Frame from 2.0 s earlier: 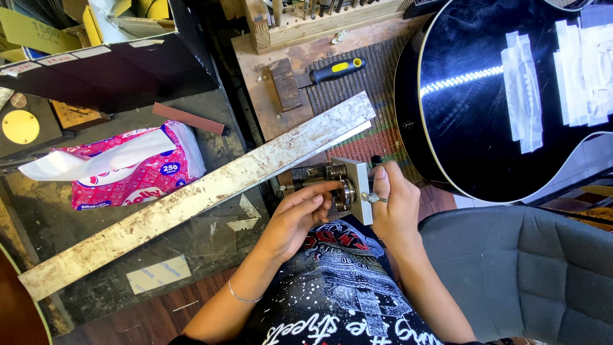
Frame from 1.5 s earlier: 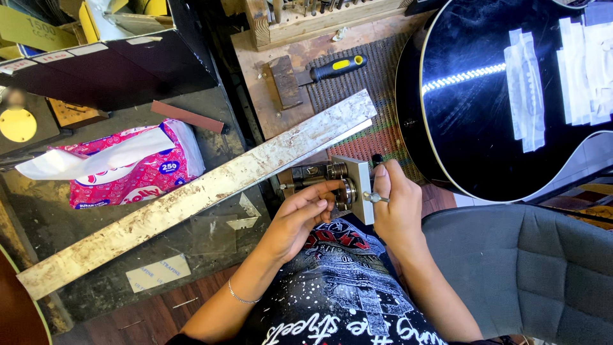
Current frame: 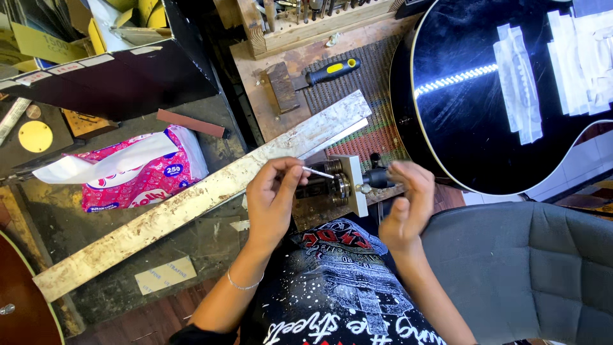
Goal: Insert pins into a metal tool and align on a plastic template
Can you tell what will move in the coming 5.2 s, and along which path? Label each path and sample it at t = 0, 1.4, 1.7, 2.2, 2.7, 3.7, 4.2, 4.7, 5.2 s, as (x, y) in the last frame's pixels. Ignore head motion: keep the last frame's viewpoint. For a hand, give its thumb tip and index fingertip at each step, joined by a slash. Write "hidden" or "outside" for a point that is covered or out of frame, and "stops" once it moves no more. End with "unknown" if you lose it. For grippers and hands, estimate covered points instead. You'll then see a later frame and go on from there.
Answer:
thin metal pin (fret wire): (319, 173) (244, 231) (246, 233) (274, 231) (287, 228) (311, 218) (322, 213) stops
clear plastic template: (218, 240) (216, 248) (233, 257) (231, 246) (240, 250) (251, 248) (258, 240) (257, 250) (253, 254)
left hand: (300, 167)/(305, 166) (234, 243)/(185, 231) (233, 259)/(224, 254) (233, 234)/(224, 223) (243, 235)/(239, 217) (257, 235)/(249, 215) (262, 226)/(253, 201) (262, 234)/(251, 214) (258, 238)/(249, 214)
right hand: (399, 203)/(392, 171) (245, 232)/(246, 226) (247, 238)/(246, 231) (281, 231)/(280, 227) (291, 234)/(287, 227) (313, 221)/(315, 216) (323, 214)/(329, 205) (326, 218)/(330, 210) (326, 222)/(331, 210)

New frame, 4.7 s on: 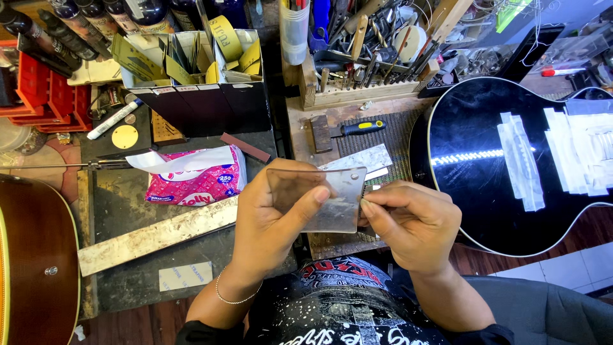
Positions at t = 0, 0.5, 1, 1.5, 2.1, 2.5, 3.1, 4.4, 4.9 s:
thin metal pin (fret wire): (362, 199) (363, 197) (387, 180) (458, 178) (456, 171) (419, 159) (310, 215) (302, 238) (334, 206)
clear plastic template: (321, 199) (320, 198) (337, 182) (407, 170) (409, 162) (367, 162) (273, 200) (284, 188) (302, 204)
left hand: (324, 193)/(317, 181) (323, 191)/(318, 178) (345, 176)/(338, 159) (416, 165)/(405, 142) (423, 154)/(413, 135) (361, 148)/(348, 128) (231, 162)/(257, 175) (256, 163)/(276, 180) (264, 176)/(286, 193)
right hand: (363, 202)/(365, 199) (363, 203)/(366, 198) (390, 186)/(391, 182) (461, 184)/(459, 180) (463, 172)/(462, 168) (425, 161)/(418, 159) (313, 215)/(313, 213) (317, 254)/(304, 250) (337, 205)/(333, 206)

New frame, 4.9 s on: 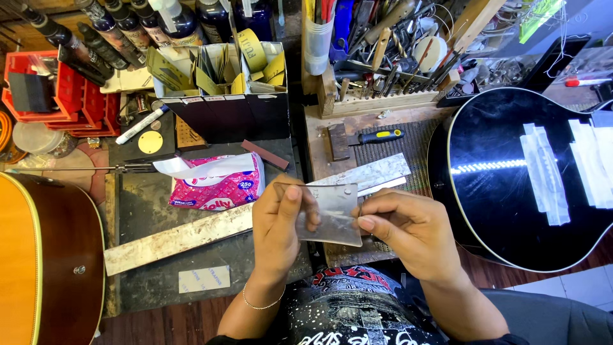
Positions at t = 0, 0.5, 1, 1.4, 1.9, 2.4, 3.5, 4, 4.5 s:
thin metal pin (fret wire): (357, 217) (356, 209) (360, 207) (366, 205) (373, 208) (378, 208) (298, 249) (245, 254) (204, 287)
clear plastic template: (326, 214) (323, 207) (325, 206) (330, 202) (336, 203) (339, 203) (258, 248) (243, 253) (243, 253)
left hand: (290, 186)/(309, 202) (294, 186)/(309, 203) (295, 183)/(310, 200) (300, 178)/(314, 194) (307, 179)/(320, 196) (312, 178)/(324, 197) (236, 247)/(234, 247) (208, 260)/(205, 252) (186, 299)/(187, 279)
right hand: (361, 216)/(357, 217) (358, 213)/(356, 206) (364, 210)/(363, 202) (369, 205)/(367, 201) (375, 209)/(375, 206) (379, 209)/(380, 208) (296, 244)/(297, 245) (242, 251)/(242, 253) (217, 275)/(216, 277)

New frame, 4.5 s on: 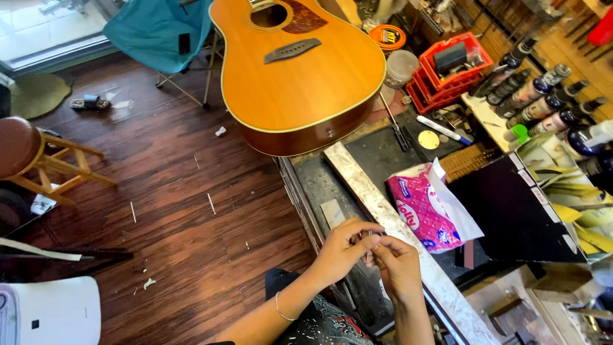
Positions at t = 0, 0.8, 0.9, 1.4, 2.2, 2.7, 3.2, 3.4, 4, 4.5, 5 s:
thin metal pin (fret wire): (372, 240) (449, 292) (466, 313) outside outside outside outside outside outside outside outside
left hand: (377, 235)/(383, 227) (452, 289)/(454, 281) (475, 316)/(471, 305) outside outside outside outside outside outside outside outside
right hand: (373, 243)/(369, 242) (440, 294)/(433, 306) (459, 318)/(448, 336) outside outside outside outside outside outside outside outside

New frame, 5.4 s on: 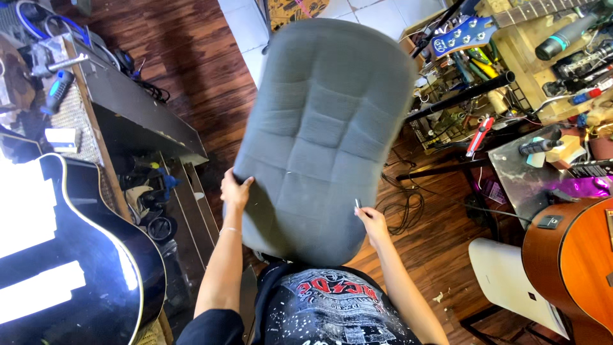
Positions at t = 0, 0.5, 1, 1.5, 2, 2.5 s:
thin metal pin (fret wire): (357, 205) (360, 240) (350, 242) (271, 229) (77, 337) outside
grey padded swivel chair: (319, 144) (381, 163) (357, 156) (338, 185) stops
left hand: (251, 179)/(234, 170) (295, 154)/(288, 134) (318, 229)/(314, 202) (199, 220)/(197, 213) outside/(61, 344) outside
right hand: (353, 209)/(354, 211) (359, 243)/(358, 249) (353, 246)/(353, 249) (274, 234)/(276, 239) (91, 338)/(113, 332) outside

